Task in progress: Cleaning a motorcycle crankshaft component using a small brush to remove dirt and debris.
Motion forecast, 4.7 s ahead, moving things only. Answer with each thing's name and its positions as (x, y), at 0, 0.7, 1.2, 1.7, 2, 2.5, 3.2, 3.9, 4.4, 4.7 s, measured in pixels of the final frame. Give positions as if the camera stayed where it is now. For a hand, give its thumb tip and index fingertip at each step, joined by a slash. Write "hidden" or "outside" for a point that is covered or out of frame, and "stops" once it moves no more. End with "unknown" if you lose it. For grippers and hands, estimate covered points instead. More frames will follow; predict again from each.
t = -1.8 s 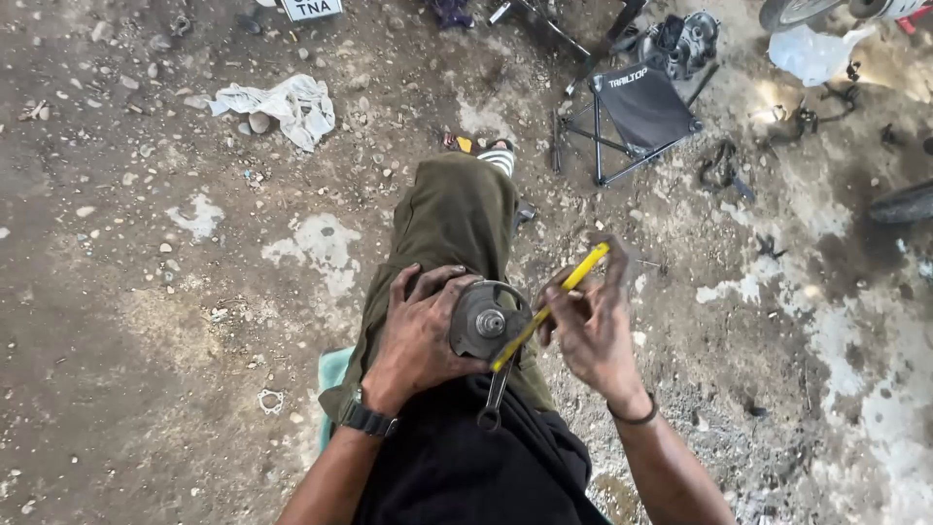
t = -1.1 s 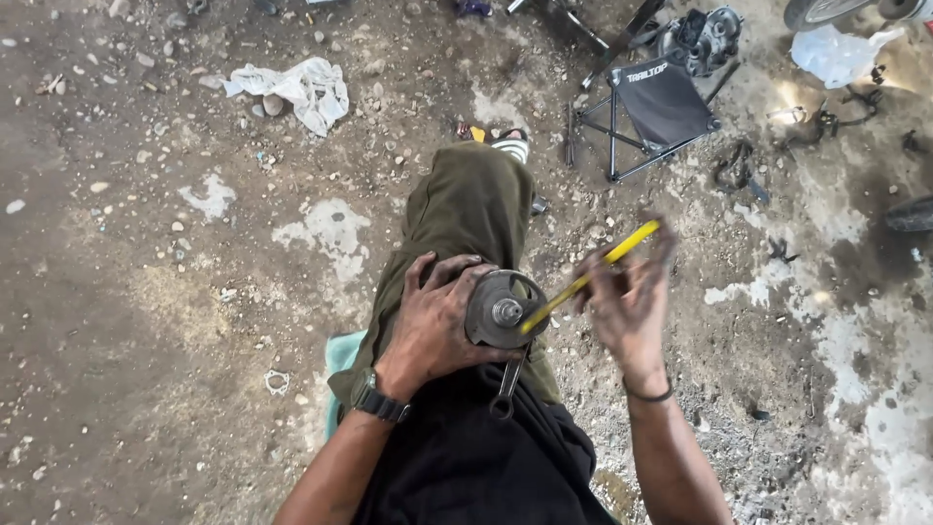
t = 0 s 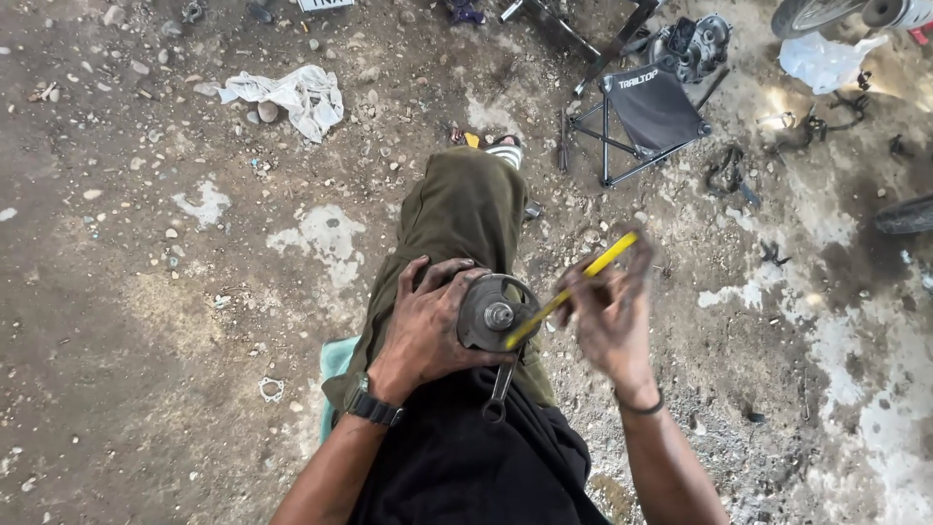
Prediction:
small yellow brush: (571, 289) (591, 273) (577, 282) (570, 294) (562, 294) (571, 285) (595, 266) (588, 281) (594, 267) (579, 282)
right hand: (577, 273)/(617, 223) (600, 255)/(644, 207) (584, 267)/(629, 219) (578, 277)/(618, 227) (570, 278)/(609, 222) (579, 271)/(614, 220) (605, 246)/(644, 206) (598, 260)/(641, 218) (609, 251)/(644, 211) (588, 264)/(626, 216)

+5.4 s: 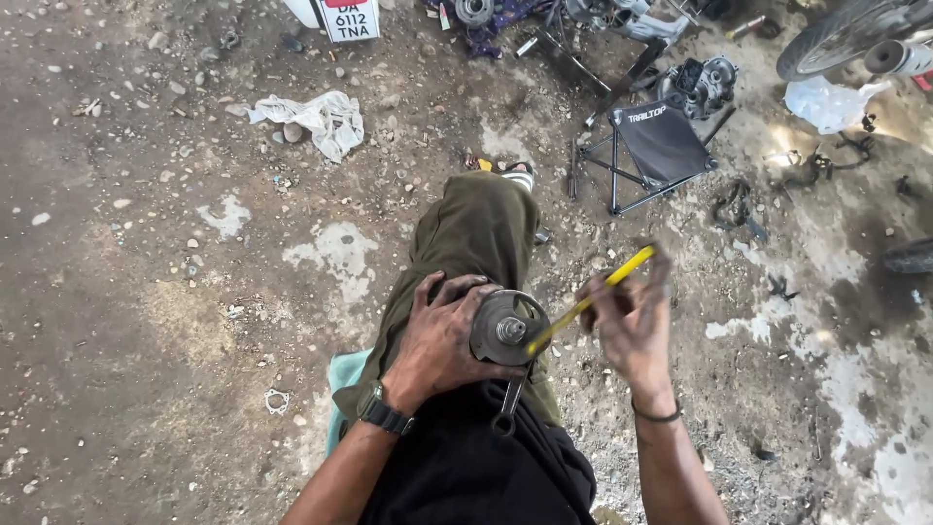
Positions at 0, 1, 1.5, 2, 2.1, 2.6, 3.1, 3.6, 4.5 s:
small yellow brush: (590, 298) (587, 306) (597, 297) (590, 305) (598, 298) (605, 286) (603, 286) (596, 290) (592, 291)
right hand: (601, 284)/(640, 234) (592, 290)/(627, 243) (600, 279)/(639, 232) (591, 285)/(635, 238) (604, 276)/(645, 235) (614, 262)/(655, 223) (611, 270)/(650, 229) (605, 272)/(638, 232) (603, 272)/(630, 233)

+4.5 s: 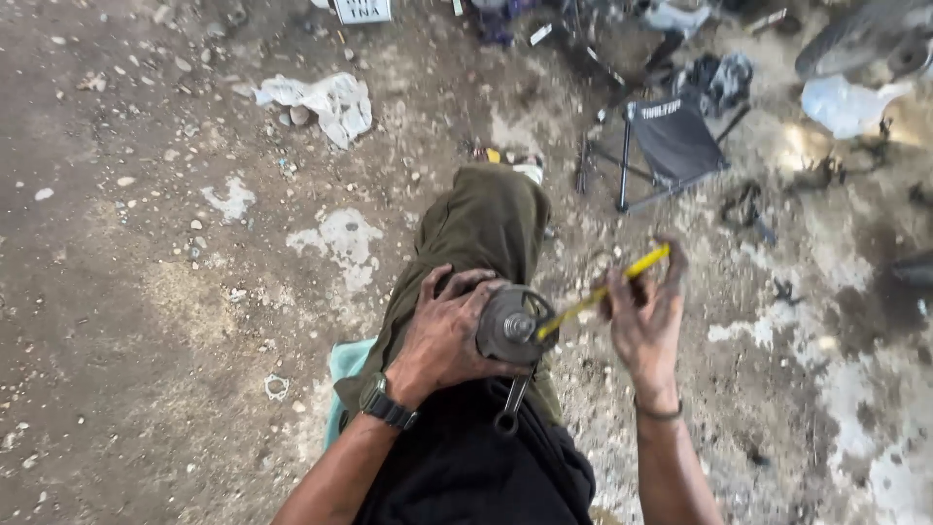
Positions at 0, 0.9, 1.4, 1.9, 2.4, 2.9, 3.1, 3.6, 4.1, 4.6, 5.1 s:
small yellow brush: (604, 290) (577, 322) (594, 311) (600, 307) (598, 308) (613, 284) (605, 291) (586, 302) (570, 315) (597, 299) (617, 283)
right hand: (616, 271)/(646, 232) (583, 307)/(618, 258) (603, 298)/(642, 251) (603, 287)/(646, 242) (603, 290)/(647, 244) (618, 265)/(665, 224) (609, 271)/(651, 229) (592, 284)/(627, 240) (578, 297)/(612, 250) (607, 284)/(650, 239) (634, 271)/(679, 236)

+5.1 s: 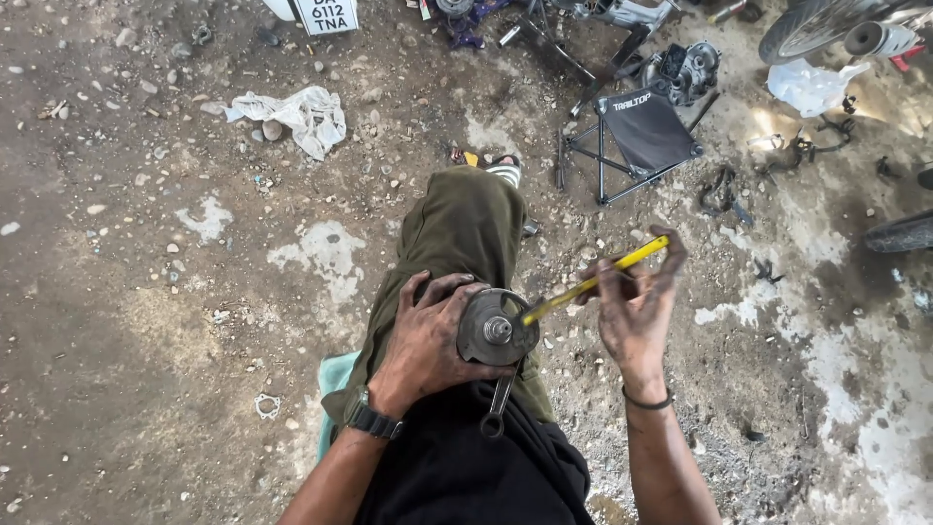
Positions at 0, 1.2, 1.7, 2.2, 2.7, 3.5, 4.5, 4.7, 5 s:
small yellow brush: (595, 279) (596, 279) (547, 316) (584, 287) (574, 292) (572, 300) (560, 314) (583, 289) (584, 295)
right hand: (610, 266)/(651, 227) (606, 260)/(644, 220) (550, 300)/(581, 253) (592, 269)/(628, 227) (578, 273)/(613, 230) (576, 281)/(608, 241) (561, 296)/(590, 256) (588, 271)/(621, 235) (588, 270)/(620, 234)

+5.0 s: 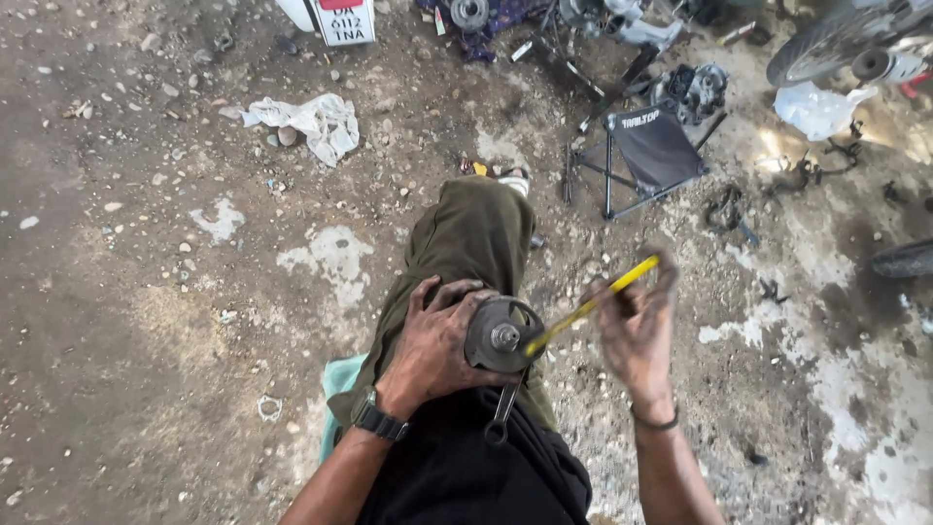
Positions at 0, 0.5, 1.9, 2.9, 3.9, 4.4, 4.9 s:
small yellow brush: (592, 305) (588, 305) (590, 304) (606, 296) (590, 407) (607, 364) (597, 310)
right hand: (597, 281)/(629, 247) (595, 288)/(628, 250) (597, 284)/(634, 244) (619, 286)/(659, 254) (559, 397)/(546, 329) (600, 350)/(594, 323) (619, 287)/(636, 282)

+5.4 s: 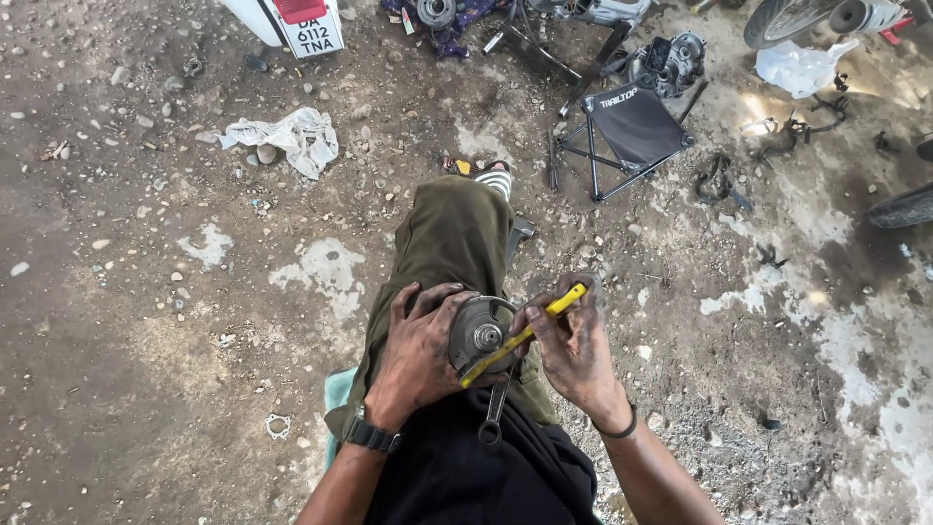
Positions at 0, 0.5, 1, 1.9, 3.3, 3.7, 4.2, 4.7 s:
small yellow brush: (523, 334) (627, 292) (542, 331) (553, 351) (506, 416) (488, 432) (475, 422) (477, 378)
right hand: (533, 308)/(547, 294) (657, 271)/(685, 256) (560, 299)/(578, 294) (577, 323)/(611, 320) (533, 504)/(525, 477) (488, 507)/(490, 486) (491, 512)/(484, 478) (494, 473)/(487, 444)

